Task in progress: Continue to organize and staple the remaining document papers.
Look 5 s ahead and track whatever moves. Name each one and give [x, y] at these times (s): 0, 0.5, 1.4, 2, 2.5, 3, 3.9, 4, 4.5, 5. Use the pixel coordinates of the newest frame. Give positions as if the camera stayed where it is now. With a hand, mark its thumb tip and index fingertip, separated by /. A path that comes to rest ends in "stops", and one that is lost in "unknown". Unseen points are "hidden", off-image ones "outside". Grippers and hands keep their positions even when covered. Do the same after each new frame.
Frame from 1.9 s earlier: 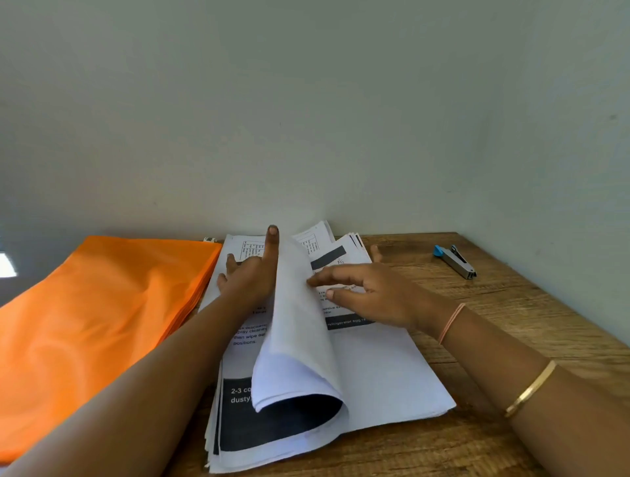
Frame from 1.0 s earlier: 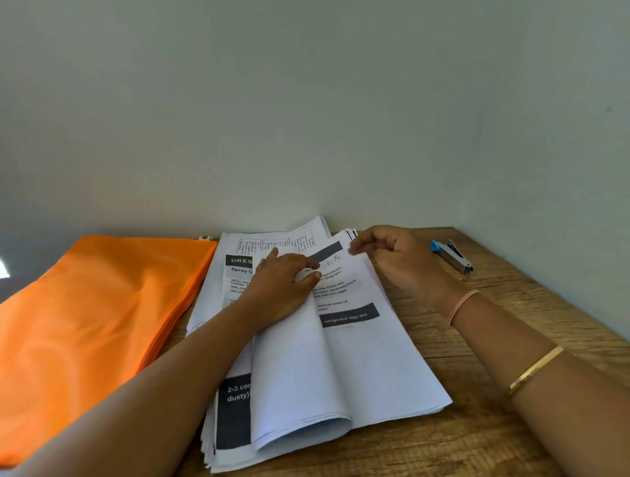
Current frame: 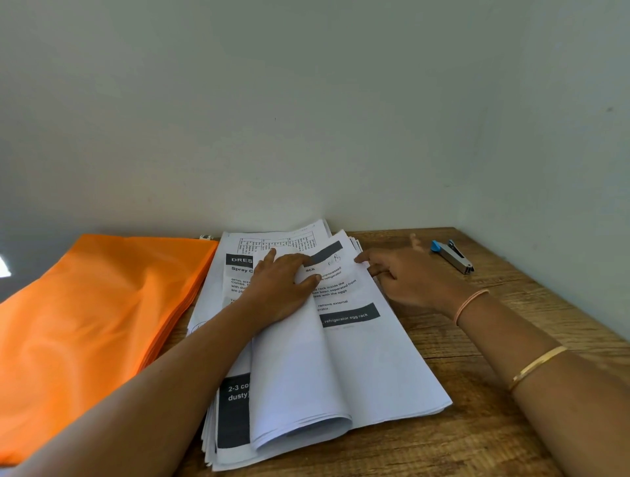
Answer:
left hand: [317, 270]/[312, 255] [289, 263]/[275, 229] [313, 266]/[310, 264] [314, 267]/[307, 256] [297, 262]/[289, 257] [264, 250]/[252, 236] [309, 263]/[309, 259] [308, 263]/[309, 259] [307, 263]/[307, 258] [309, 266]/[298, 266]
right hand: [374, 271]/[354, 257] [345, 278]/[312, 244] [381, 255]/[358, 241] [374, 268]/[360, 246] [349, 267]/[331, 225] [330, 302]/[296, 291] [389, 254]/[368, 238] [388, 261]/[366, 240] [378, 267]/[360, 243] [372, 266]/[361, 243]

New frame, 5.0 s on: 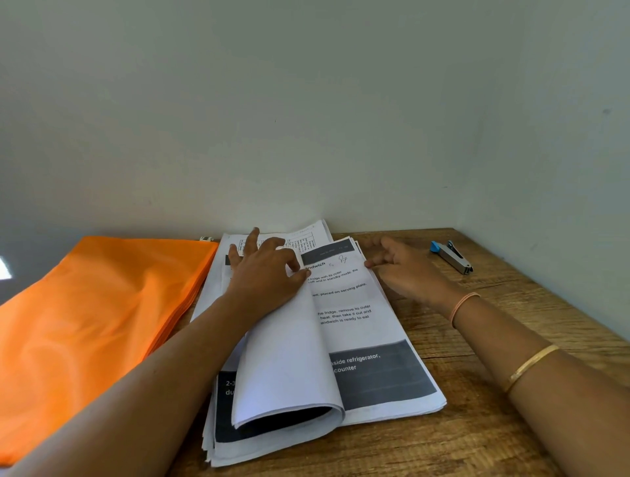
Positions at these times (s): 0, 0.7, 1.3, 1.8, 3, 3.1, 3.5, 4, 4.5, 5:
left hand: [309, 267]/[299, 267] [309, 284]/[296, 277] [311, 281]/[321, 234] [319, 281]/[354, 227] [278, 241]/[272, 226] [296, 246]/[292, 232] [309, 286]/[308, 256] [314, 280]/[307, 260] [319, 269]/[315, 271] [314, 253]/[307, 269]
right hand: [372, 267]/[361, 244] [361, 274]/[356, 249] [356, 252]/[350, 255] [357, 253]/[349, 258] [306, 312]/[292, 288] [305, 310]/[292, 287] [364, 259]/[351, 242] [381, 256]/[359, 234] [350, 272]/[325, 234] [352, 250]/[338, 227]

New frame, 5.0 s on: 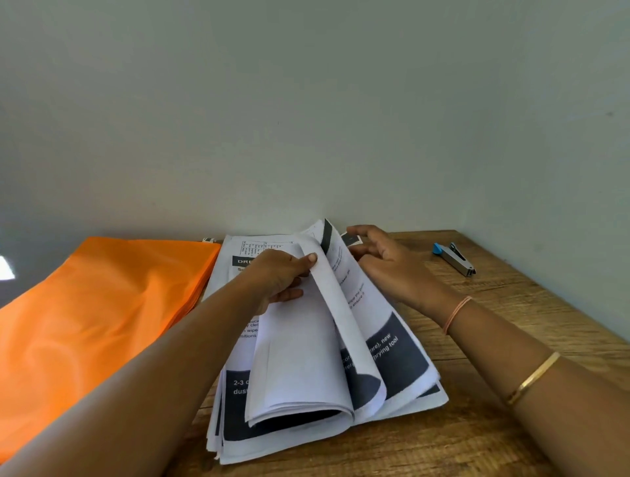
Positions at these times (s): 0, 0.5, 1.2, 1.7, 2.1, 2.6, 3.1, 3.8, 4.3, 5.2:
left hand: [317, 254]/[309, 270] [283, 278]/[284, 242] [328, 245]/[318, 281] [327, 270]/[300, 279] [315, 273]/[293, 281] [309, 284]/[288, 266] [321, 253]/[307, 255] [312, 280]/[288, 241] [319, 236]/[300, 233] [321, 207]/[285, 220]
right hand: [355, 252]/[341, 229] [367, 260]/[356, 251] [345, 261]/[339, 235] [341, 268]/[329, 224] [354, 257]/[350, 240] [368, 268]/[357, 248] [367, 249]/[355, 229] [391, 255]/[380, 240] [370, 250]/[354, 231] [342, 233]/[319, 240]

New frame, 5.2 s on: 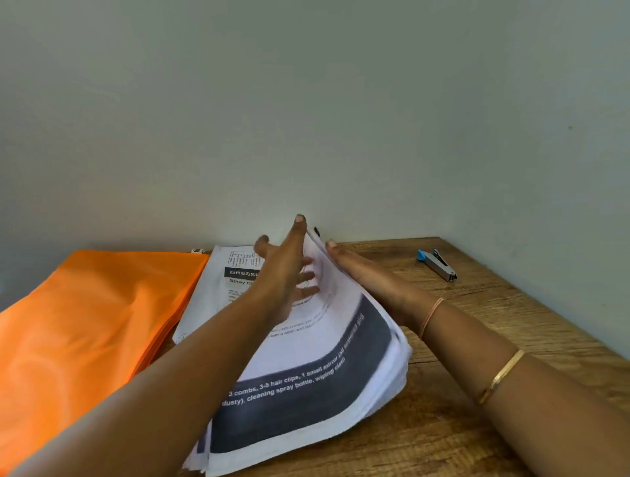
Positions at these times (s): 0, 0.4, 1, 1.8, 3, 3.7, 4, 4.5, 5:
sheaf of printed pages with black bands: [305, 339] [311, 338] [342, 255] [342, 203] [303, 198] [338, 205] [336, 232] [343, 223] [338, 236]
left hand: [305, 218]/[272, 231] [327, 248]/[309, 253] [289, 226]/[251, 197] [286, 215]/[283, 207] [297, 226]/[292, 219] [255, 248]/[254, 237] [254, 275]/[253, 262] [246, 238]/[247, 228] [233, 227]/[247, 212]
right hand: [325, 242]/[304, 249] [349, 299]/[333, 284] [391, 234]/[387, 209] [392, 201]/[396, 186] [341, 240]/[337, 233] [410, 217]/[405, 211] [402, 248]/[397, 243] [410, 243]/[405, 237] [398, 253]/[394, 255]

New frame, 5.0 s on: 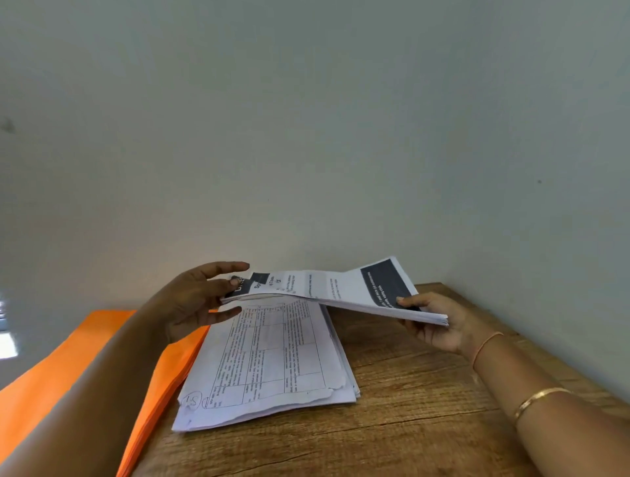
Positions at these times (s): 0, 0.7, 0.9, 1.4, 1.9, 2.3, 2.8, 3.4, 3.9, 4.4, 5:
sheaf of printed pages with black bands: [335, 289] [332, 318] [336, 320] [346, 317] [345, 317] [356, 298] [362, 311] [364, 311] [361, 312] [354, 312] [355, 311]
small blue and silver stapler: [442, 311] [442, 311] [436, 307] [437, 307] [383, 270] [321, 322] [313, 331] [313, 324] [318, 334] [323, 342] [326, 336]
left hand: [237, 285]/[250, 271] [253, 321]/[265, 310] [261, 320]/[269, 316] [279, 334]/[287, 332] [279, 325]/[284, 326] [279, 325]/[284, 314] [285, 320]/[290, 307] [293, 320]/[302, 314] [290, 321]/[302, 314] [277, 327]/[288, 306] [272, 296]/[276, 295]
right hand: [395, 303]/[392, 305] [471, 289]/[460, 292] [440, 303]/[444, 295] [444, 314]/[431, 313] [380, 277]/[377, 267] [321, 322]/[318, 322] [315, 337]/[315, 330] [309, 325]/[314, 313] [315, 342]/[301, 306] [321, 352]/[301, 315] [326, 348]/[303, 315]

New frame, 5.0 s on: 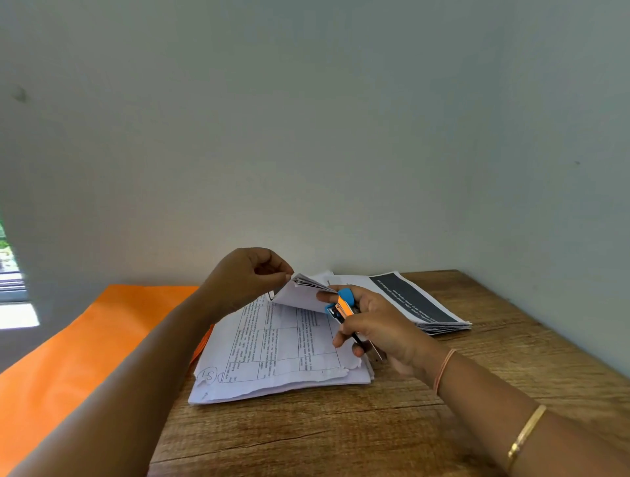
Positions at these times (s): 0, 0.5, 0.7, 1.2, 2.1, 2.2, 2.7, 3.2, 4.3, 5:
small blue and silver stapler: [348, 317] [349, 317] [348, 317] [349, 318] [348, 318] [349, 318] [349, 319] [348, 321] [359, 322] [355, 325]
left hand: [287, 276]/[292, 275] [298, 283]/[301, 275] [298, 283]/[301, 273] [297, 286]/[302, 285] [297, 286]/[301, 278] [298, 287]/[299, 277] [296, 287]/[298, 287] [297, 288]/[305, 282] [303, 287]/[299, 262] [301, 293]/[295, 266]

